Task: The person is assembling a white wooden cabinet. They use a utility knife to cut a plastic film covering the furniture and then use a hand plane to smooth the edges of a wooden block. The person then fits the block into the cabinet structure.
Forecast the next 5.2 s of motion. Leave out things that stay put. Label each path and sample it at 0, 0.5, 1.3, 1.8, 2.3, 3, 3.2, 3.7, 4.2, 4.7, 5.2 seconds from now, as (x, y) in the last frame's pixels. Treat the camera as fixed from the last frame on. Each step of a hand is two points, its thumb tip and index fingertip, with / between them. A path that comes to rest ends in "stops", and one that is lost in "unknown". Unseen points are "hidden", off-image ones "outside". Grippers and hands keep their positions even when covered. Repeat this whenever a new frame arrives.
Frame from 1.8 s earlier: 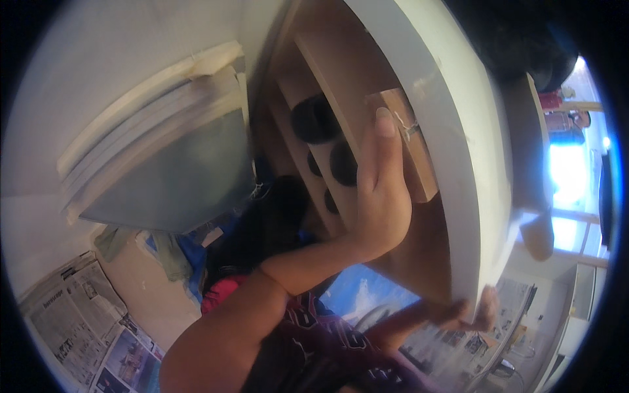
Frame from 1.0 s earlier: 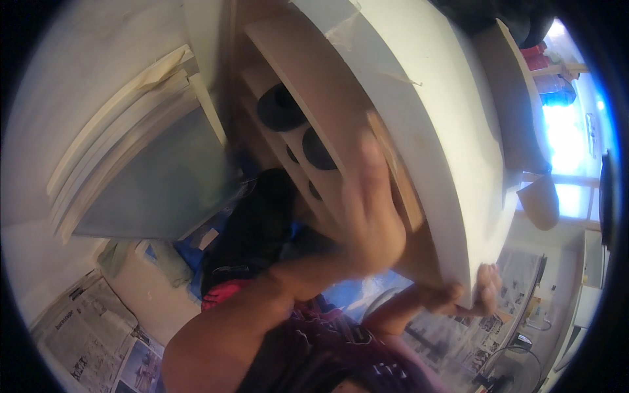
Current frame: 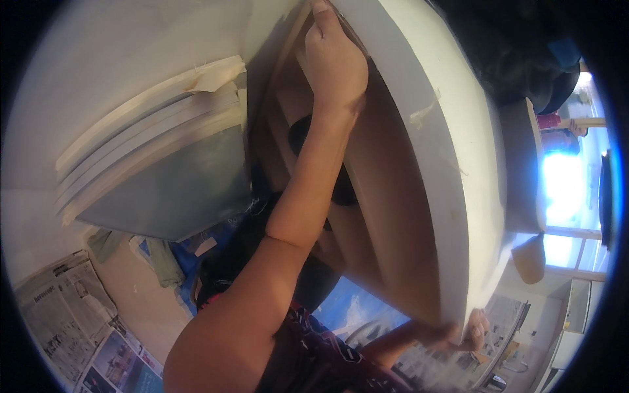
wooden hand plane: (346, 27) (419, 234) (406, 148) (376, 77) (362, 46) (424, 290) (428, 291) (426, 268) (424, 242) (416, 189) (397, 122)
left hand: (318, 0)/(350, 8) (402, 213)/(417, 188) (397, 117)/(399, 100) (353, 42)/(384, 49) outside/(336, 7) (412, 282)/(425, 244) (415, 282)/(432, 244) (414, 252)/(426, 222) (412, 223)/(422, 195) (404, 168)/(413, 138) (363, 88)/(403, 81)
right hand: (460, 327)/(475, 328) (456, 326)/(476, 326) (461, 327)/(475, 328) (461, 330)/(476, 328) (459, 328)/(476, 324) (449, 312)/(473, 316) (452, 313)/(474, 318) (448, 313)/(470, 322) (452, 318)/(469, 324) (455, 320)/(471, 324) (456, 326)/(471, 327)

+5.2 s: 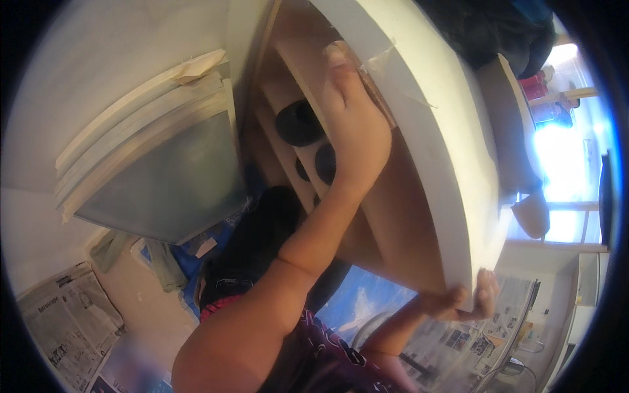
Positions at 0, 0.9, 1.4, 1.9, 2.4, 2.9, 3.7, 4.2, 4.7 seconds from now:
wooden hand plane: (368, 84) (313, 4) (339, 106) (318, 135) (302, 282) (307, 263) (316, 230) (354, 285) (343, 286)
left hand: (329, 54)/(370, 48) outside (300, 68)/(349, 64) (265, 91)/(341, 96) (285, 282)/(329, 246) (294, 269)/(313, 242) (278, 236)/(318, 213) (334, 316)/(341, 260) (312, 320)/(320, 242)
right hand: (464, 292)/(481, 294) (472, 297)/(487, 283) (474, 280)/(486, 278) (465, 265)/(486, 269) (312, 275)/(306, 254) (319, 266)/(313, 254) (406, 323)/(418, 324) (346, 298)/(355, 290) (337, 296)/(341, 289)

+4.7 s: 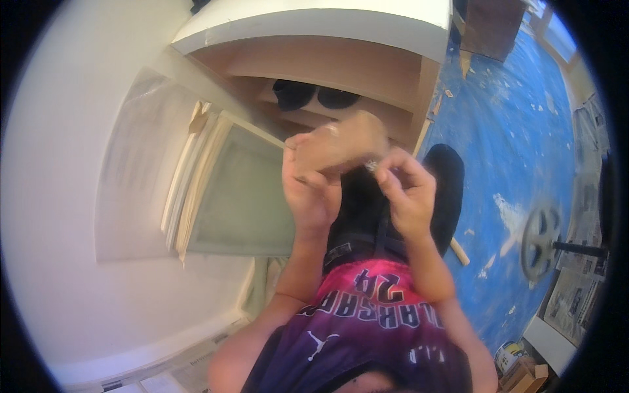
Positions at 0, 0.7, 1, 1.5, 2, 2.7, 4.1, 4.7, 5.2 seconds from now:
wooden hand plane: (341, 147) (339, 174) (331, 173) (331, 157) (314, 165) (232, 122) (281, 148) (289, 121) (311, 131)
left hand: (301, 181)/(303, 132) (358, 209)/(317, 152) (349, 206)/(308, 149) (321, 190)/(297, 132) (320, 194)/(287, 151) (194, 203)/(177, 200) (304, 176)/(271, 149) (306, 150)/(302, 131) (286, 161)/(323, 134)
right hand: (378, 173)/(378, 164) (375, 163)/(370, 141) (366, 156)/(361, 142) (391, 149)/(360, 121) (366, 167)/(345, 118) (229, 136)/(238, 103) (294, 151)/(285, 140) (370, 144)/(362, 141) (358, 152)/(352, 132)

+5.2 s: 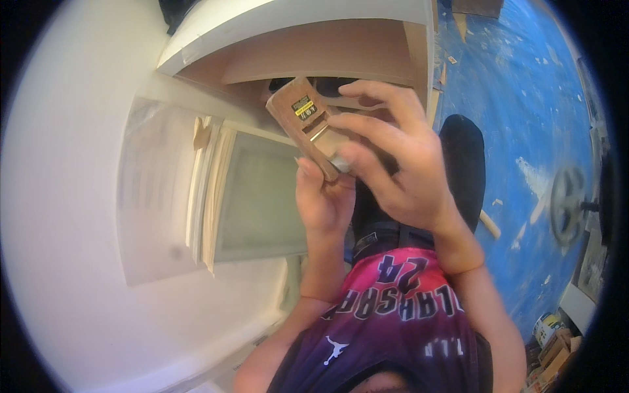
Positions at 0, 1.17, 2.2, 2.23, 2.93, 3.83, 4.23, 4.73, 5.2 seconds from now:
wooden hand plane: (309, 126) (391, 118) (448, 127) (445, 137) (377, 141) (343, 152) (378, 140) (415, 132) (433, 129)
left hand: (286, 162)/(323, 126) (406, 159)/(359, 115) (394, 146)/(387, 109) (406, 146)/(398, 101) (343, 134)/(371, 98) (296, 142)/(336, 103) (340, 153)/(355, 95) (396, 166)/(390, 133) (413, 157)/(412, 128)
right hand: (358, 140)/(346, 120) (415, 134)/(393, 106) (487, 115)/(457, 92) (483, 118)/(451, 97) (457, 118)/(453, 96) (433, 122)/(449, 83) (379, 187)/(406, 127) (412, 172)/(462, 117) (430, 172)/(476, 121)

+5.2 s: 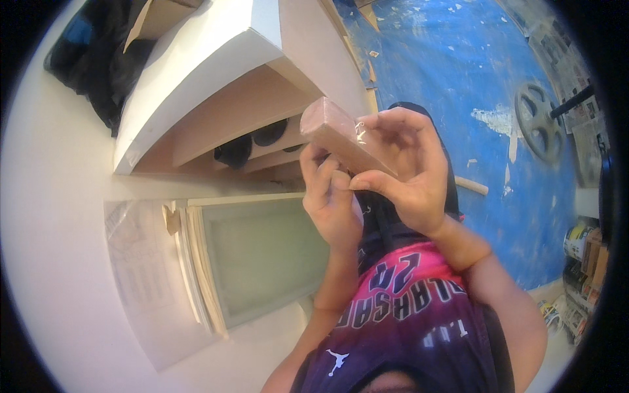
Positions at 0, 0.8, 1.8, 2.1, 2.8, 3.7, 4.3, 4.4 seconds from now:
wooden hand plane: (346, 140) (349, 147) (365, 157) (420, 150) (430, 138) (422, 142) stops
red utility knife: hidden hidden (441, 197) (445, 200) (469, 158) (459, 158) stops
left hand: (340, 174)/(332, 147) (327, 158)/(335, 116) (386, 176)/(364, 150) (431, 166)/(405, 128) (410, 152)/(416, 120) (404, 162)/(405, 127) stops
right hand: (355, 182)/(382, 111) (389, 118)/(352, 129) (440, 206)/(447, 199) (446, 207)/(449, 202) (479, 180)/(473, 141) (475, 188)/(462, 149) stops

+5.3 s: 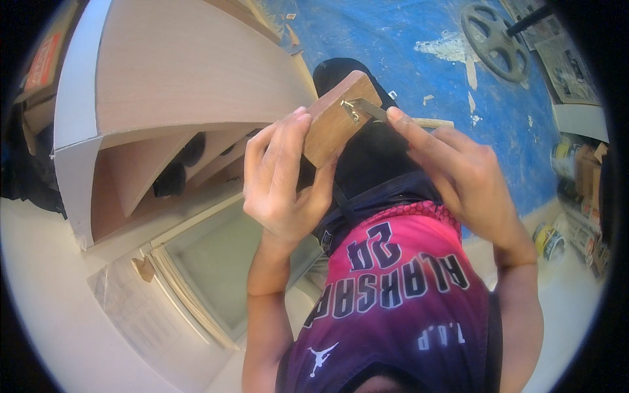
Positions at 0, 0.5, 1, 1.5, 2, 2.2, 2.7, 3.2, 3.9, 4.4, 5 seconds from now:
wooden hand plane: (339, 117) (327, 119) (326, 113) (339, 122) (367, 123) (374, 129) (328, 132) (291, 113) (321, 121) (289, 114) (284, 116)
red utility knife: (389, 119) (373, 121) (356, 127) (393, 138) (416, 143) (424, 148) (482, 102) (384, 112) (360, 122) (346, 120) (332, 116)
left hand: (323, 148)/(306, 113) (311, 151)/(299, 123) (299, 144)/(296, 122) (310, 144)/(308, 119) (334, 142)/(342, 118) (342, 146)/(348, 120) (311, 150)/(303, 126) (265, 144)/(309, 117) (284, 148)/(308, 121) (261, 150)/(283, 118) (272, 156)/(280, 120)
right hand: (431, 162)/(397, 117) (418, 160)/(382, 115) (409, 166)/(369, 123) (418, 158)/(401, 128) (445, 164)/(431, 136) (449, 165)/(435, 142) (499, 123)/(487, 87) (421, 139)/(391, 105) (421, 139)/(384, 115) (409, 145)/(364, 109) (393, 153)/(347, 113)

